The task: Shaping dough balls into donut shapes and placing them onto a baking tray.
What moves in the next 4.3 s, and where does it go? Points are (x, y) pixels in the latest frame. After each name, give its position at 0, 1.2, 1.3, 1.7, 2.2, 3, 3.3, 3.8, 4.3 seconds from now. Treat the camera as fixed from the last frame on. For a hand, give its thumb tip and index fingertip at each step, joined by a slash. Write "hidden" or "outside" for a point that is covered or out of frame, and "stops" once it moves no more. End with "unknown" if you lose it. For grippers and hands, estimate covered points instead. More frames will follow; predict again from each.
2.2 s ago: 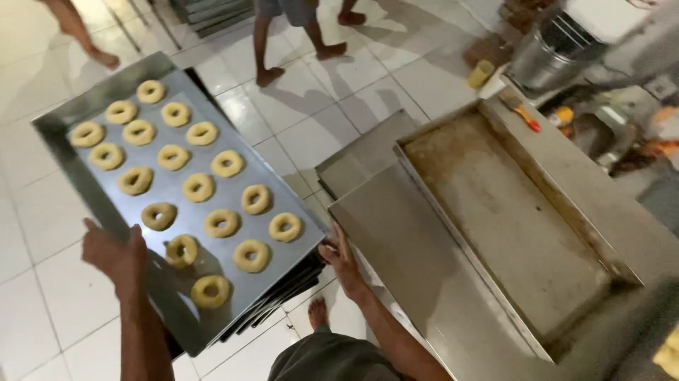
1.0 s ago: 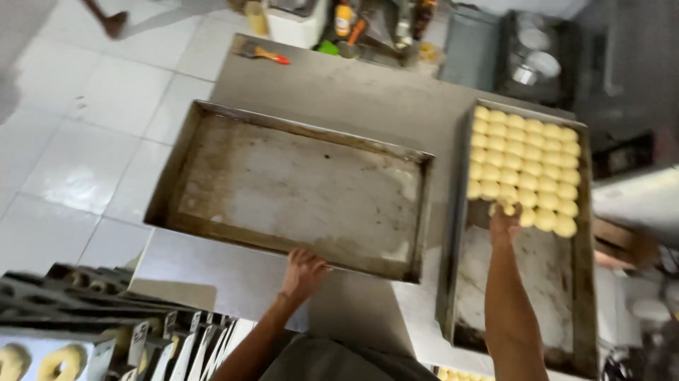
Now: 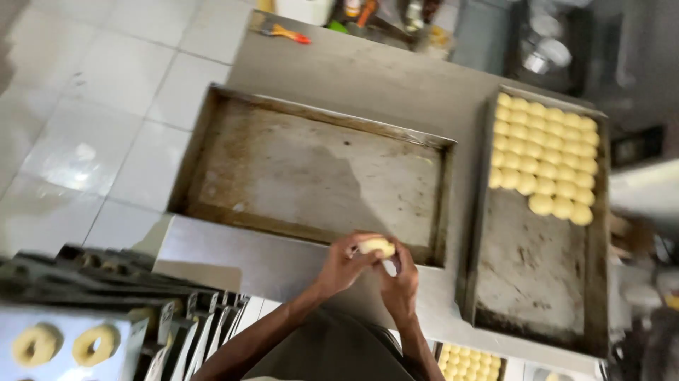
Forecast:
yellow dough piece: (377, 248) (370, 256) (373, 257) (368, 257) (366, 264) (364, 256) (374, 263) (369, 261) (392, 258)
left hand: (378, 253)/(378, 233) (368, 260)/(367, 220) (369, 258)/(365, 218) (361, 263)/(367, 231) (364, 274)/(367, 261) (366, 262)/(364, 234) (367, 270)/(362, 238) (365, 266)/(367, 257) (378, 263)/(378, 229)
right hand: (375, 260)/(390, 237) (374, 262)/(399, 233) (383, 267)/(391, 239) (376, 262)/(374, 249) (373, 267)/(371, 258) (364, 272)/(365, 242) (371, 268)/(369, 250) (372, 271)/(378, 241) (386, 267)/(388, 253)

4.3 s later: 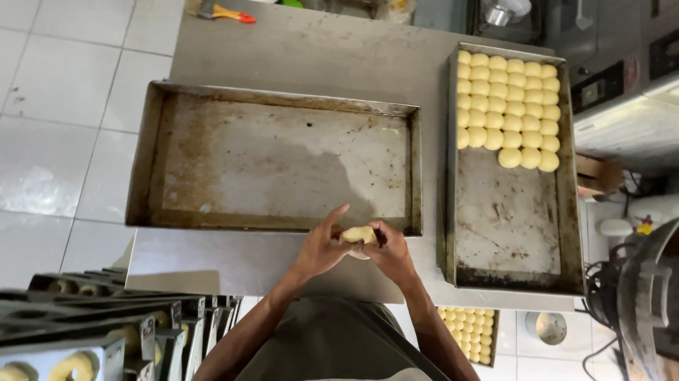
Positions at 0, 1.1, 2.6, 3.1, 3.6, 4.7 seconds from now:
yellow dough piece: (359, 238) (370, 235) (333, 219) (337, 233) (382, 199) (384, 203)
yellow dough piece: (509, 158) (509, 158) (509, 158) (509, 158) (509, 158) (524, 152)
left hand: (352, 243)/(348, 209) (371, 241)/(369, 234) (326, 223)/(326, 205) (337, 245)/(337, 223) (331, 247)/(324, 213) (320, 250)/(314, 232)
right hand: (362, 245)/(362, 231) (374, 235)/(372, 225) (340, 224)/(339, 216) (338, 244)/(333, 213) (383, 206)/(384, 199) (510, 145)/(527, 145)

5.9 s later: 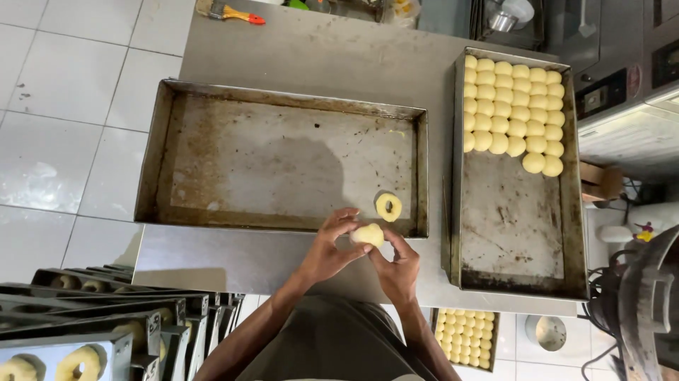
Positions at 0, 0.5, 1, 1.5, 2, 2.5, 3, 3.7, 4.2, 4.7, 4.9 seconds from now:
yellow dough piece: (368, 236) (359, 243) (355, 245) (345, 247) (348, 247) (345, 244) (332, 233) (355, 236) (372, 207) (389, 167) (396, 165)
left hand: (366, 247)/(363, 226) (361, 251)/(361, 217) (350, 248)/(354, 213) (351, 259)/(353, 244) (346, 246)/(342, 220) (335, 247)/(337, 239) (338, 240)/(335, 220) (352, 246)/(352, 211) (363, 235)/(346, 196) (331, 235)/(321, 211) (332, 233)/(323, 209)
right hand: (369, 246)/(380, 227) (363, 248)/(386, 214) (364, 252)/(362, 233) (355, 253)/(350, 228) (351, 247)/(348, 223) (352, 250)/(349, 222) (343, 236)/(343, 215) (353, 244)/(351, 230) (375, 207)/(373, 197) (387, 167)/(390, 164) (416, 160)/(424, 143)

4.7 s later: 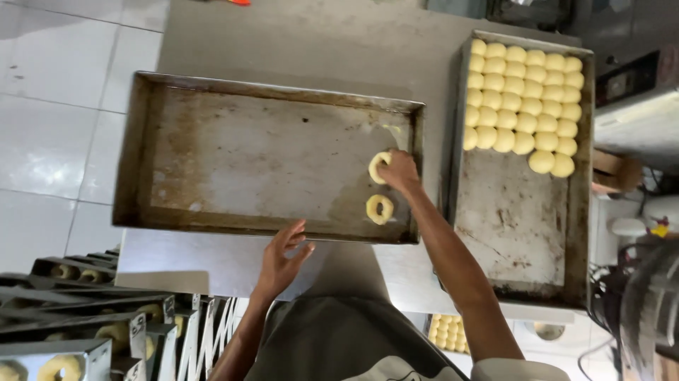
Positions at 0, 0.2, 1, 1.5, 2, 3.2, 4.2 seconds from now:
yellow dough piece: (541, 161) (541, 161) (545, 169) (450, 221) (335, 247) (334, 260) (342, 263)
left hand: (312, 246)/(303, 220) (313, 244)/(304, 218) (298, 254)/(290, 235) (325, 254)/(323, 232) (334, 263)/(322, 219) (327, 270)/(325, 239) (332, 276)/(337, 240)
right hand: (380, 167)/(384, 163) (410, 162)/(419, 144) (529, 140)/(524, 134) (463, 227)/(462, 213) (339, 266)/(341, 241) (334, 270)/(339, 239) (340, 279)/(334, 244)

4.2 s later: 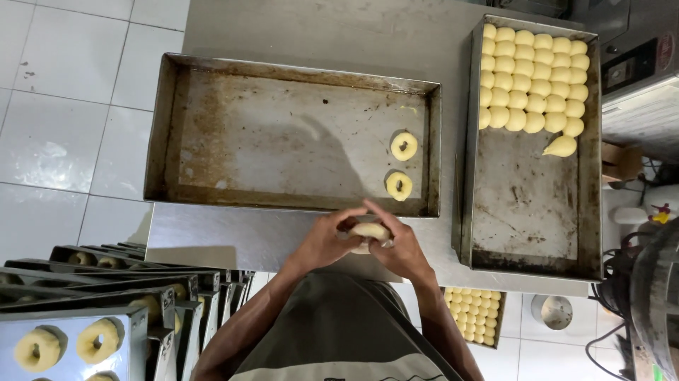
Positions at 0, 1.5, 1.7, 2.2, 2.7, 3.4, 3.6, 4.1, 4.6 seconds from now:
yellow dough piece: (368, 234) (371, 227) (365, 233) (361, 224) (362, 228) (377, 217) (379, 217) (372, 191) (393, 101)
left hand: (363, 243)/(365, 209) (366, 237)/(362, 227) (358, 238)/(362, 227) (358, 229)/(357, 210) (356, 232)/(354, 212) (371, 225)/(369, 210) (377, 224)/(378, 192) (344, 211)/(336, 188) (300, 208)/(294, 195)
right hand: (368, 248)/(362, 214) (370, 239)/(368, 233) (367, 241)/(364, 215) (368, 228)/(366, 208) (361, 237)/(365, 232) (380, 223)/(383, 195) (375, 226)/(378, 201) (372, 190)/(374, 182) (392, 99)/(395, 95)

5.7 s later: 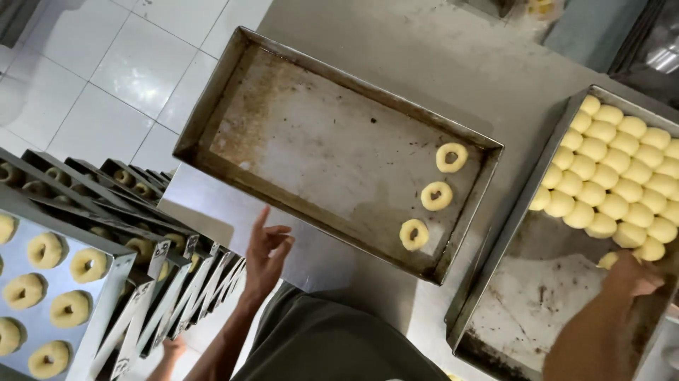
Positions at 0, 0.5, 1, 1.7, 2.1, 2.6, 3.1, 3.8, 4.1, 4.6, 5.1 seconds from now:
yellow dough piece: (614, 260) (384, 251) (356, 258) (341, 257) (329, 261) (334, 265) (337, 249) (331, 260) (326, 255) (329, 251) (338, 255)
left hand: (286, 241)/(263, 208) (365, 263)/(370, 238) (352, 266)/(357, 237) (335, 265)/(348, 246) (321, 258)/(338, 224) (325, 271)/(328, 249) (328, 253)/(330, 242) (322, 258)/(323, 239) (315, 264)/(323, 241) (325, 254)/(326, 241) (332, 259)/(333, 249)
right hand: (645, 227)/outside (395, 265)/(403, 250) (353, 271)/(367, 249) (343, 265)/(377, 240) (332, 281)/(349, 232) (332, 271)/(332, 266) (344, 256)/(348, 240) (334, 264)/(341, 251) (327, 260)/(329, 250) (338, 254)/(334, 232) (339, 257)/(350, 236)

